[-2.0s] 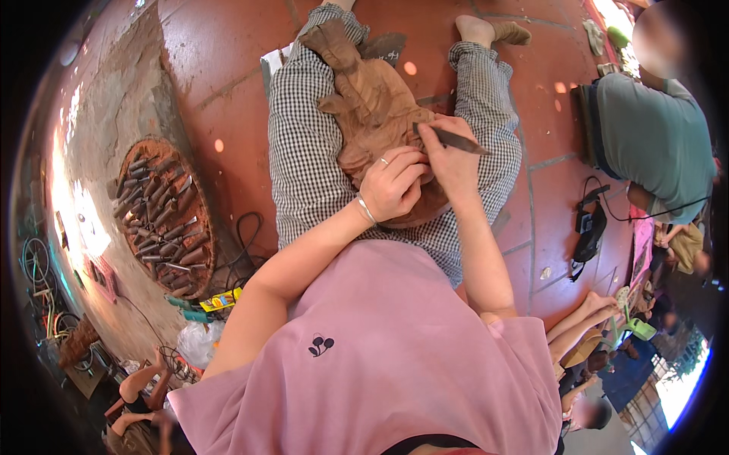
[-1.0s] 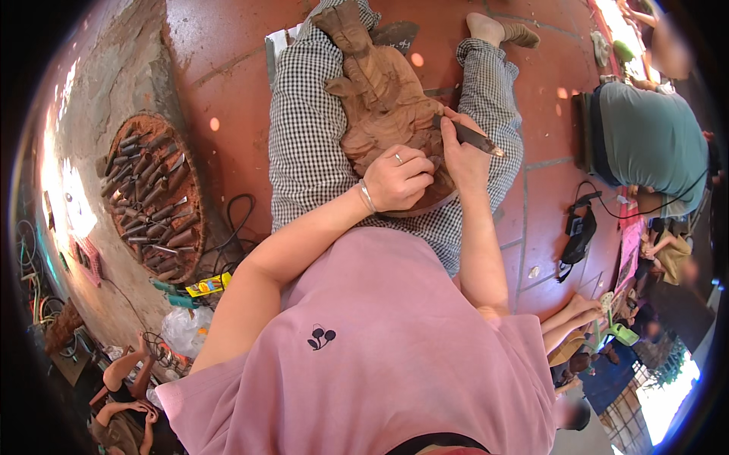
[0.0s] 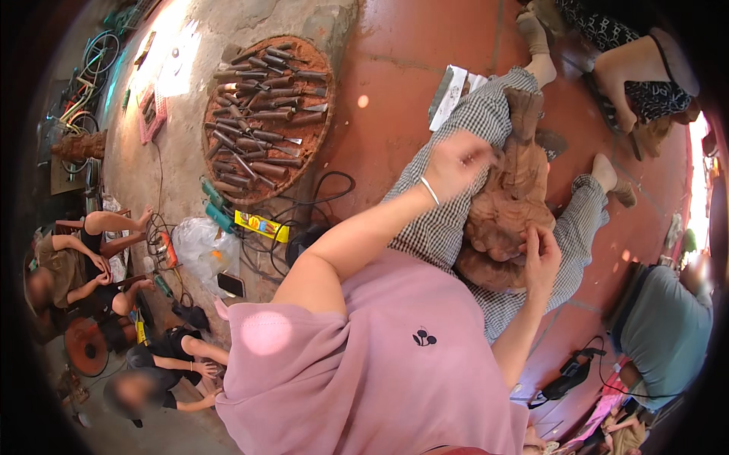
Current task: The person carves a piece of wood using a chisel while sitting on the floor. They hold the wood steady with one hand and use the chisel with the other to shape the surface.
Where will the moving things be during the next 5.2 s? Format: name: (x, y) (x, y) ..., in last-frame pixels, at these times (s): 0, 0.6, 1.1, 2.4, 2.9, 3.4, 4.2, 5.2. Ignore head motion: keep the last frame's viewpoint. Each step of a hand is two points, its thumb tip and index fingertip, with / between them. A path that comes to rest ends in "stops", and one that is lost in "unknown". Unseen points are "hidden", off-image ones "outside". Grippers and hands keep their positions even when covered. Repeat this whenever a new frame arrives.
short pointed carving blade: (481, 155) (459, 96) (450, 87) stops
long flat chisel with rounded end: hidden (446, 86) (450, 87) (456, 93) (457, 95) (446, 94) (442, 83) (437, 73)
carved wooden statue: (513, 199) (512, 199) (515, 205) (514, 199) (512, 200) (519, 198) (523, 200) (527, 199)
left hand: (486, 157)/(484, 151) (453, 113)/(450, 112) (448, 103)/(443, 104) (451, 111)/(445, 104) (455, 110)/(451, 109) (439, 102)/(438, 103) (438, 98)/(436, 96) (422, 87)/(419, 86)
right hand: (530, 229)/(526, 231) (533, 238)/(530, 240) (535, 238)/(531, 243) (531, 234)/(530, 238) (526, 236)/(527, 238) (520, 228)/(523, 233) (518, 224)/(519, 228) (515, 218)/(517, 225)

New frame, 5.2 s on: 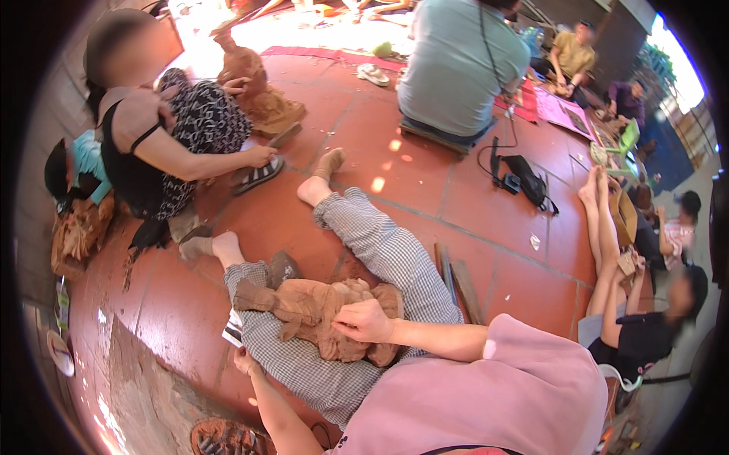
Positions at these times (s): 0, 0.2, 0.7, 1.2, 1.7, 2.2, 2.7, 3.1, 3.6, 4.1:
long flat chisel with rounded end: (236, 328) (234, 330) (231, 336) (228, 342) (269, 289) (348, 265) (384, 267) (379, 275) (378, 269) (367, 279)
left hand: (247, 345)/(246, 346) (250, 337)/(249, 339) (251, 339)/(251, 341) (234, 342)/(231, 347) (273, 302)/(268, 297) (350, 297)/(339, 284) (390, 330)/(390, 321) stops
right hand: (335, 325)/(342, 323) (337, 324)/(343, 322) (335, 324)/(341, 323) (336, 324)/(343, 322) (348, 295)/(348, 299) (352, 312)/(348, 308) (354, 286)/(351, 283) (351, 296)/(355, 290) (351, 293)/(354, 287) (347, 299)/(349, 293)

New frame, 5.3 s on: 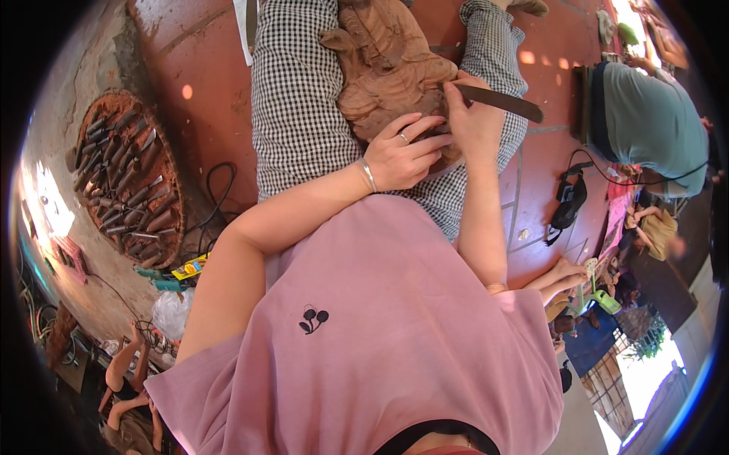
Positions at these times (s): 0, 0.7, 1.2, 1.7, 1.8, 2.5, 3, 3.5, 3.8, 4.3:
long flat chisel with rounded end: (494, 99) (508, 101) (492, 107) (513, 108) (512, 122) (423, 122) (422, 113) (432, 116) (433, 115) (416, 126)
carved wooden statue: (390, 68) (390, 70) (391, 71) (394, 71) (400, 72) (388, 58) (392, 60) (388, 62) (395, 58) (421, 66)
left hand: (426, 158)/(435, 151) (427, 158)/(430, 154) (427, 159)/(430, 153) (422, 155)/(428, 153) (420, 155)/(426, 152) (405, 148)/(410, 139) (402, 144)/(407, 130) (396, 144)/(399, 132) (398, 145)/(404, 136) (433, 136)/(444, 108)
right hand: (447, 84)/(452, 80) (454, 85)/(455, 84) (448, 85)/(456, 83) (474, 77)/(471, 80) (477, 83)/(476, 85) (423, 89)/(436, 85) (430, 85)/(438, 79) (436, 83)/(445, 81) (435, 82)/(446, 80) (419, 85)/(432, 80)

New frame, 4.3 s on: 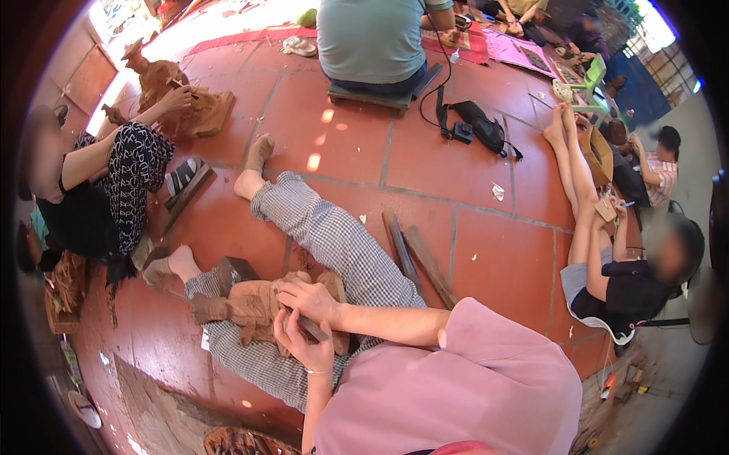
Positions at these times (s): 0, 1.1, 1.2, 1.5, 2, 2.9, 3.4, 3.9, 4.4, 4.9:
long flat chisel with rounded end: (308, 325) (305, 345) (306, 342) (309, 345) (319, 343) (317, 336) (310, 341) (304, 346) (303, 342) (308, 341)
left hand: (316, 319)/(294, 311) (306, 330)/(307, 330) (307, 329)/(307, 329) (309, 330)/(309, 332) (316, 328)/(317, 329) (310, 319)/(310, 321) (305, 325)/(306, 327) (298, 330)/(302, 333) (298, 330)/(302, 331) (304, 324)/(306, 328)
right hand: (287, 306)/(285, 296) (298, 319)/(287, 308) (299, 319)/(287, 307) (300, 324)/(290, 311) (309, 321)/(293, 309) (304, 314)/(287, 302) (303, 313)/(285, 303) (302, 320)/(284, 307) stops

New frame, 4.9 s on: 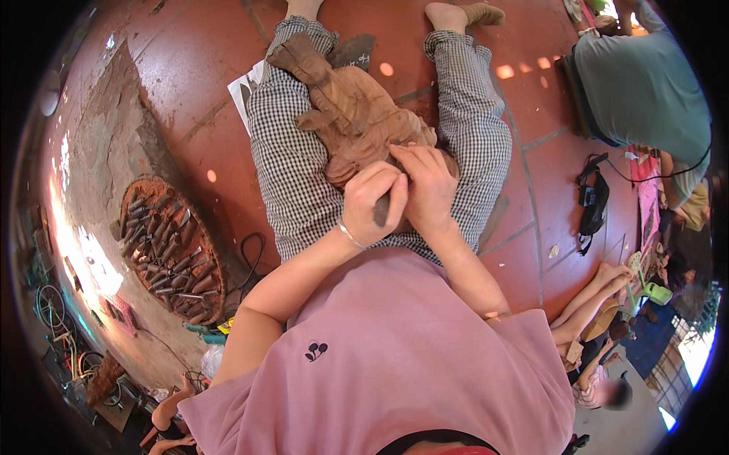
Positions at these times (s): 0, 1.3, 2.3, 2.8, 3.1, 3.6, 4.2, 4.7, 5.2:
long flat chisel with rounded end: (384, 196) (459, 87) (440, 66) (442, 70) (446, 73) (439, 109) (455, 99) (432, 122) (459, 110)
left hand: (406, 181)/(402, 186) (419, 176)/(414, 144) (419, 176)/(415, 145) (418, 177)/(414, 146) (420, 176)/(417, 146) (422, 182)/(429, 168) (426, 186)/(432, 174) stops
right hand: (395, 172)/(395, 146) (418, 113)/(420, 113) (417, 100)/(413, 103) (417, 104)/(420, 106) (417, 109)/(422, 110) (404, 128)/(411, 120) (411, 120)/(414, 114) (404, 126)/(407, 117) (408, 122)/(414, 114)

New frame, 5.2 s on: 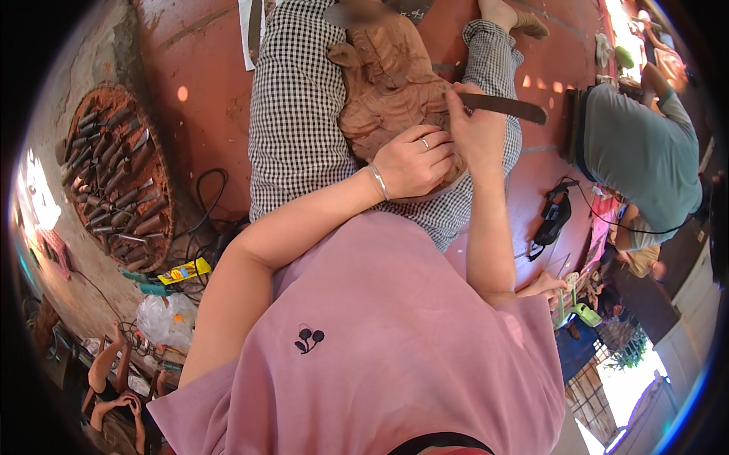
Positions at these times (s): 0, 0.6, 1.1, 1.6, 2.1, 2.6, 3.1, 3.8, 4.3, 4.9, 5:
long flat chisel with rounded end: (499, 105) (502, 96) (477, 113) (436, 93) (442, 74) (438, 67) (424, 71) (436, 81) (452, 98) (438, 92) (454, 88)
carved wooden statue: (392, 90) (393, 90) (388, 91) (391, 76) (396, 72) (395, 73) (393, 72) (398, 74) (401, 76) stops
left hand: (441, 166)/(451, 156) (441, 166)/(452, 155) (437, 167)/(449, 156) (428, 158)/(438, 150) (422, 155)/(431, 144) (417, 152)/(428, 142) (415, 150)/(422, 139) (415, 151)/(425, 141) (416, 152)/(425, 141) (419, 153)/(430, 145) (422, 153)/(433, 147)
right hand: (445, 95)/(450, 90) (449, 93)/(455, 90) (442, 103)/(448, 97) (424, 97)/(433, 94) (423, 86)/(434, 90) (424, 80)/(433, 78) (417, 83)/(428, 79) (422, 81)/(429, 84) (431, 89)/(436, 91) (424, 88)/(431, 92) (430, 84)/(436, 85)

